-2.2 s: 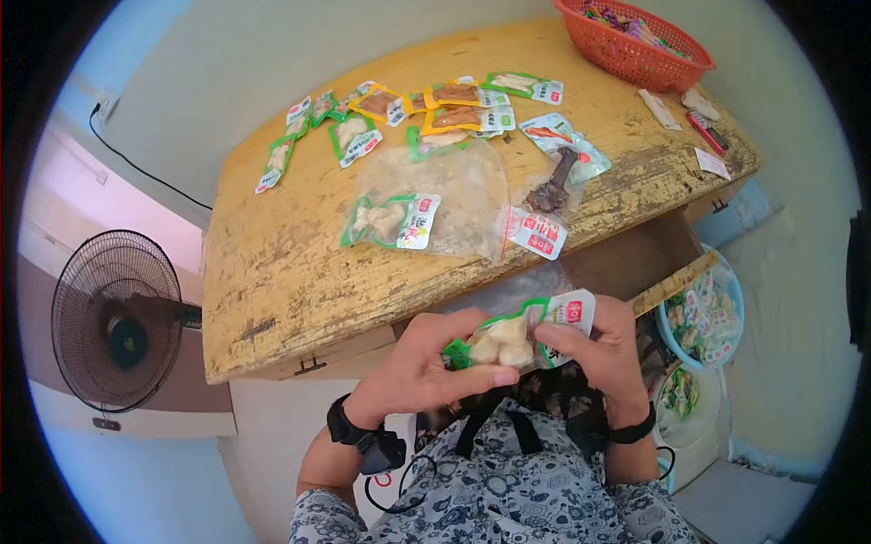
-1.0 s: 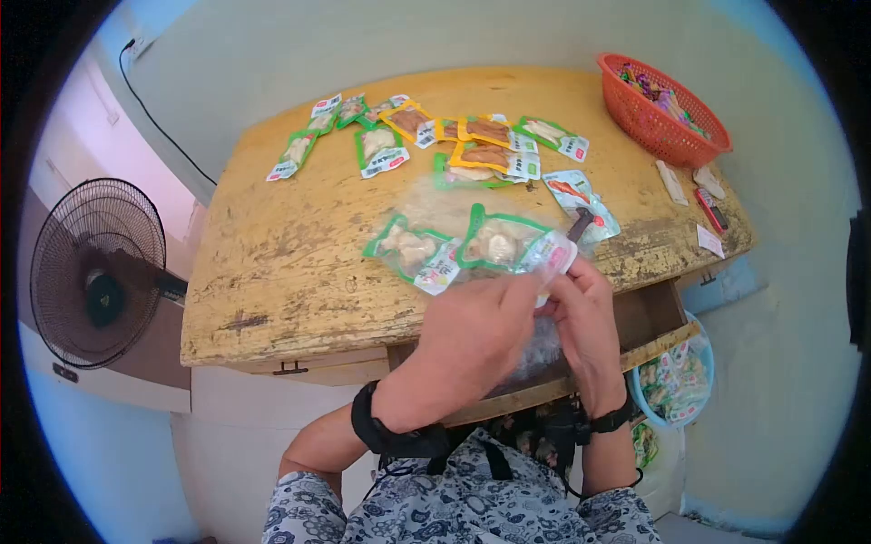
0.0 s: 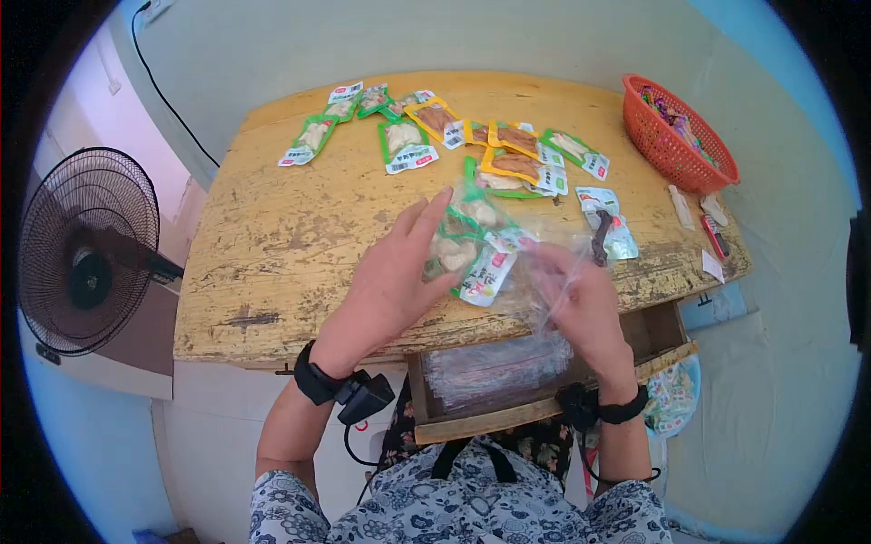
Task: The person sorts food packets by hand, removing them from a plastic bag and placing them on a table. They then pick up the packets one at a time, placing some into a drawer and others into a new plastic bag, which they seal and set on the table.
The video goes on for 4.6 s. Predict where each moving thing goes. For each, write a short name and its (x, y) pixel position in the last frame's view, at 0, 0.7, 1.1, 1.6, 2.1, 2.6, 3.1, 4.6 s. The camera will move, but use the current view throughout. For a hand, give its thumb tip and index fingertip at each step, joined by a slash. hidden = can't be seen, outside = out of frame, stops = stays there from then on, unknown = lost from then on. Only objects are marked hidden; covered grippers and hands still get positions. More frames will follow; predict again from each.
green snack packet: (406, 103) (406, 103) (406, 103) (404, 108) (357, 190) (333, 251) (388, 327) (582, 300)
green snack packet: (374, 99) (374, 99) (374, 99) (360, 125) (342, 161) (312, 198) stops
orange snack packet: (437, 120) (437, 120) (437, 120) (437, 120) (416, 165) (402, 173) stops
wide green snack packet: (407, 144) (407, 144) (407, 144) (407, 144) (421, 196) (416, 204) stops
left hand: (452, 276)/(444, 189) (386, 162)/(379, 132) (391, 108)/(380, 90) (406, 123)/(389, 111) (354, 206)/(341, 191) (324, 285)/(306, 259) (331, 347)/(355, 330) (582, 314)/(582, 311)
right hand: (542, 279)/(540, 252) (596, 352)/(592, 331) (585, 360)/(594, 338) (588, 352)/(591, 340) (581, 363)/(585, 352) (579, 366)/(580, 356) (585, 377)/(596, 352) (624, 320)/(614, 318)

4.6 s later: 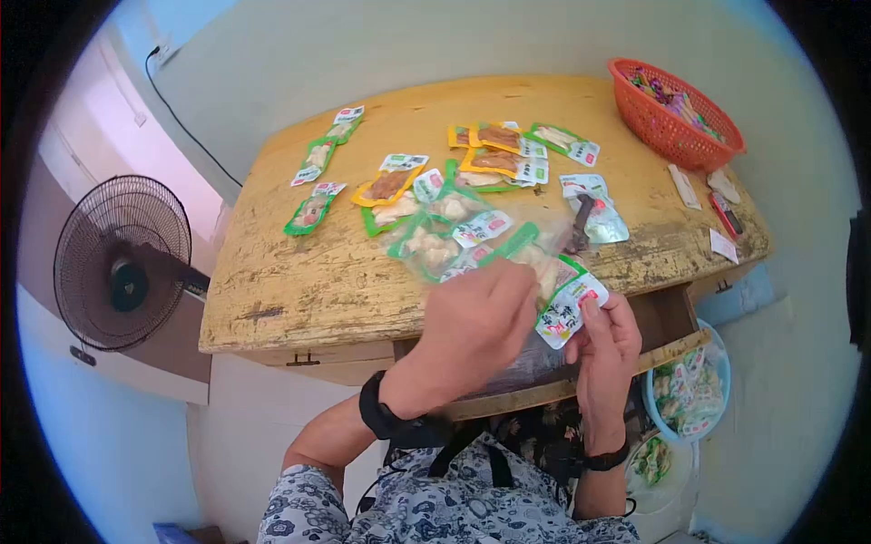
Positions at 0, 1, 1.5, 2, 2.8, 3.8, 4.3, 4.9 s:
clear zip bag: (479, 245) (457, 248) (466, 262) (466, 262) (466, 262) (471, 251) (478, 249) (489, 264)
green snack packet: (551, 283) (428, 249) (428, 250) (428, 250) (428, 250) (424, 254) (434, 254) (447, 256)
green snack packet: (313, 209) (313, 209) (326, 199) (309, 188) (591, 364) (492, 248) (468, 222) (481, 225)
left hand: (531, 291)/(528, 286) (499, 326)/(502, 306) (324, 221)/(312, 189) (295, 211)/(292, 203) (503, 367)/(488, 301) (513, 341)/(521, 316) (513, 331)/(520, 312) (424, 259)/(410, 223)
right hand: (593, 300)/(583, 299) (458, 267)/(466, 271) (554, 318)/(543, 302) (578, 328)/(570, 316) (632, 379)/(628, 369) (532, 259)/(526, 252) (507, 278)/(521, 232) (547, 311)/(541, 292)

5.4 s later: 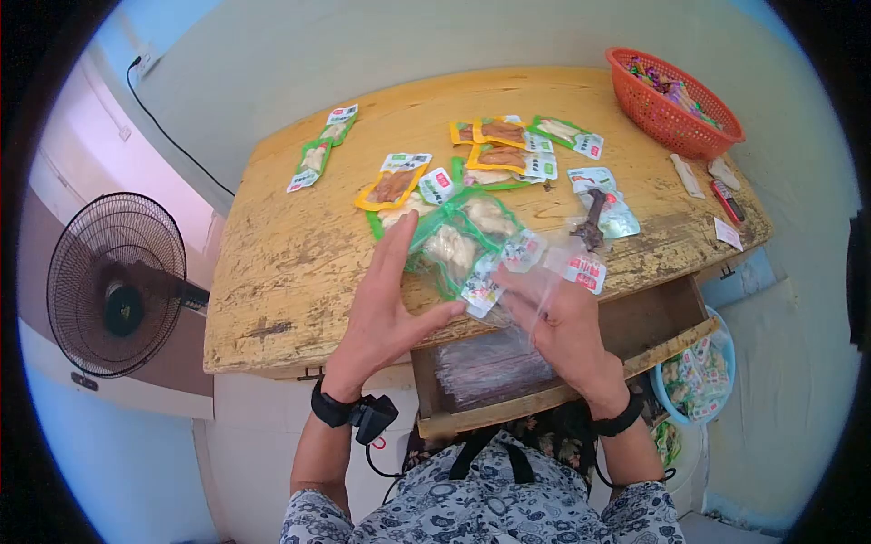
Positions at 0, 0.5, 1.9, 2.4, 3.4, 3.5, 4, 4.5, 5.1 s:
clear zip bag: (490, 258) (496, 270) (512, 268) (492, 237) (444, 176) (446, 170) (437, 187) (442, 180) (449, 205)
green snack packet: (456, 258) (456, 268) (480, 285) (468, 257) (418, 221) (419, 216) (412, 234) (413, 229) (418, 237)
green snack packet: (497, 226) (484, 226) hidden hidden (451, 219) (453, 213) (459, 234) (477, 225) (483, 234)
left hand: (460, 308)/(415, 216) (437, 298)/(428, 247) (524, 241)/(545, 191) (474, 204)/(474, 202) (423, 258)/(423, 218) (419, 256)/(422, 220) (431, 265)/(420, 221) (439, 265)/(436, 224) (445, 270)/(439, 233)
right hand: (515, 304)/(503, 281) (529, 303)/(526, 290) (569, 310)/(592, 261) (562, 195)/(557, 136) (497, 96)/(491, 59) (505, 88)/(503, 55) (515, 110)/(515, 81) (469, 258)/(490, 176) (473, 263)/(483, 206)

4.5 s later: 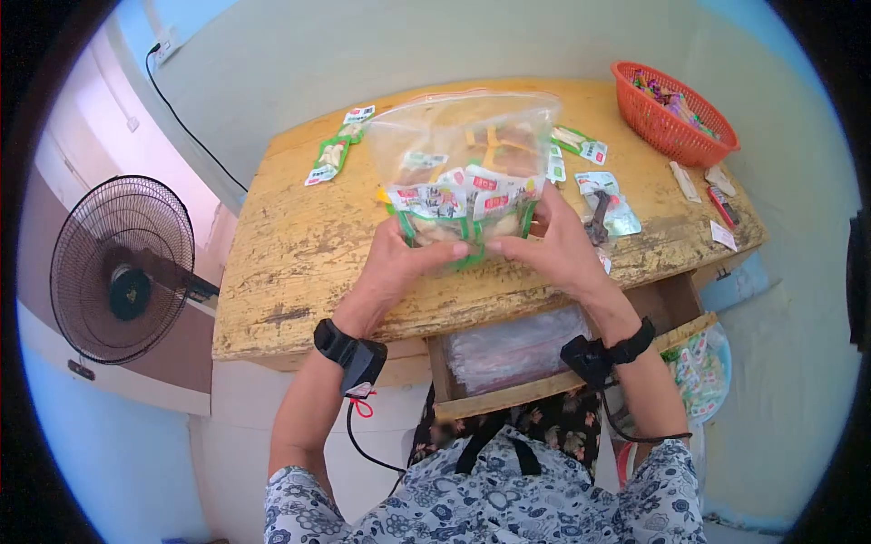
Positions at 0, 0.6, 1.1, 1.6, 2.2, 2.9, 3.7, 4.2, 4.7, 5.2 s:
clear zip bag: (463, 177) (468, 200) (466, 194) (465, 183) (464, 185) (473, 192) (462, 181) (471, 188) (474, 188) (479, 207)
green snack packet: (433, 222) (440, 230) (439, 235) (432, 231) (430, 234) (427, 236) (429, 233) (436, 237) (441, 242) (442, 248)
green snack packet: (499, 215) (503, 224) (492, 225) (489, 224) (487, 227) (484, 233) (487, 229) (495, 235) (500, 239) (505, 244)
left hand: (465, 250)/(461, 214) (469, 256)/(462, 223) (432, 187)/(435, 170) (382, 138)/(389, 132) (378, 134)/(384, 128) (510, 107)/(492, 87) (351, 119)/(362, 123) (365, 132)/(376, 138) (402, 174)/(428, 179) (408, 175)/(395, 130)
right hand: (493, 244)/(511, 173) (495, 250)/(503, 200) (516, 188)/(509, 168) (546, 119)/(532, 113) (553, 111)/(542, 107) (538, 108)/(529, 101) (551, 109)/(540, 105) (565, 122)/(547, 125) (571, 127)/(553, 129) (546, 156)/(546, 163)

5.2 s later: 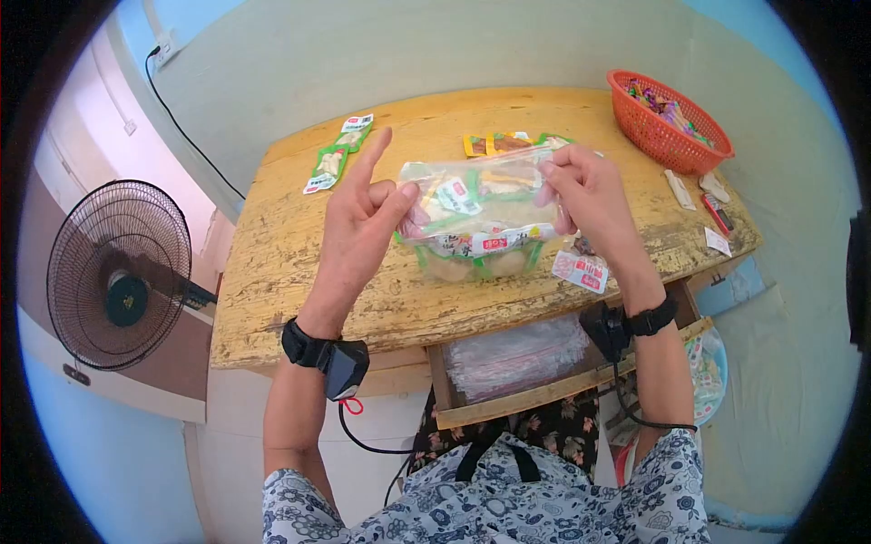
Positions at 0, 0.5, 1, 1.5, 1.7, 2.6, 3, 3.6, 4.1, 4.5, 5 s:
clear zip bag: (479, 218) (480, 239) (466, 253) (519, 215) (659, 225) (725, 373) (705, 359) (699, 358) (699, 358) hidden hidden
green snack packet: (445, 258) (444, 255) (443, 249) (498, 201) (656, 198) hidden hidden hidden hidden hidden hidden
green snack packet: (506, 254) (504, 252) (528, 249) (556, 245) (670, 272) hidden hidden hidden hidden hidden hidden
left hand: (413, 186)/(398, 141) (422, 219)/(433, 214) (458, 275)/(448, 227) (454, 297)/(457, 257) (456, 305)/(468, 267) (446, 293)/(459, 262) (455, 288)/(455, 259) (456, 297)/(463, 263) (449, 300)/(452, 268) (437, 294)/(437, 269) (434, 294)/(435, 269)
right hand: (547, 168)/(546, 174) (536, 199)/(537, 195) (493, 222)/(497, 199) (549, 196)/(554, 210) (710, 232)/(688, 230) (740, 383)/(733, 379) (712, 362)/(703, 368) (717, 379)/(711, 373) (628, 347)/(630, 337) (557, 367)/(560, 350) (533, 369)/(531, 367)

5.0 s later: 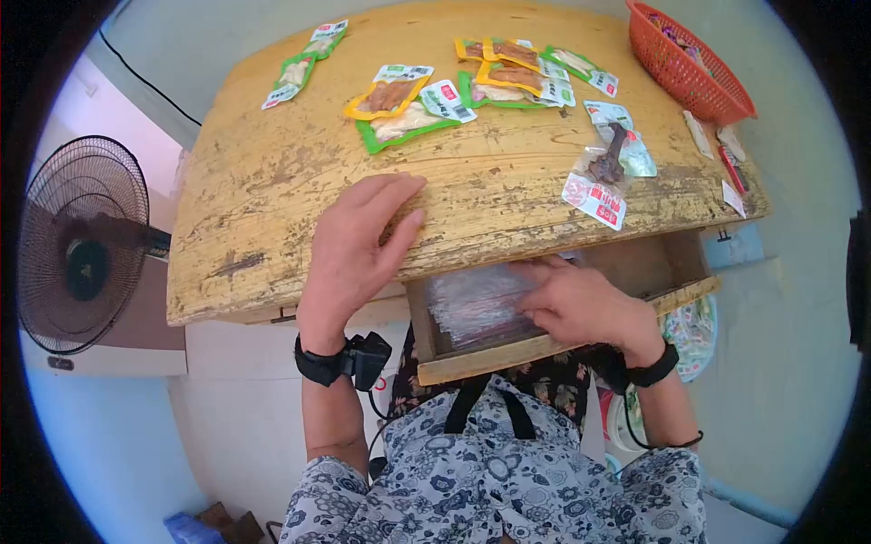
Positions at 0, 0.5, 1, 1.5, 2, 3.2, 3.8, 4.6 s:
clear zip bag: (483, 292) (490, 293) (529, 297) (425, 247) (402, 214) (419, 193) (420, 198) (429, 200)
pair of orange snack packets: (523, 71) (523, 71) (523, 71) (523, 71) (523, 71) (523, 71) (515, 66) (542, 104)
left hand: (416, 217)/(417, 186) (417, 220)/(417, 189) (499, 321)/(505, 203) (327, 201)/(326, 131) (344, 216)/(372, 190) (482, 237)/(452, 228) (445, 234)/(438, 234) (448, 228)/(443, 228)
right hand: (534, 314)/(530, 310) (535, 307)/(533, 303) (597, 289)/(584, 250) (560, 228)/(556, 204) (480, 193)/(479, 184) (451, 214)/(434, 157) (526, 101)/(519, 39) (574, 121)/(563, 99)

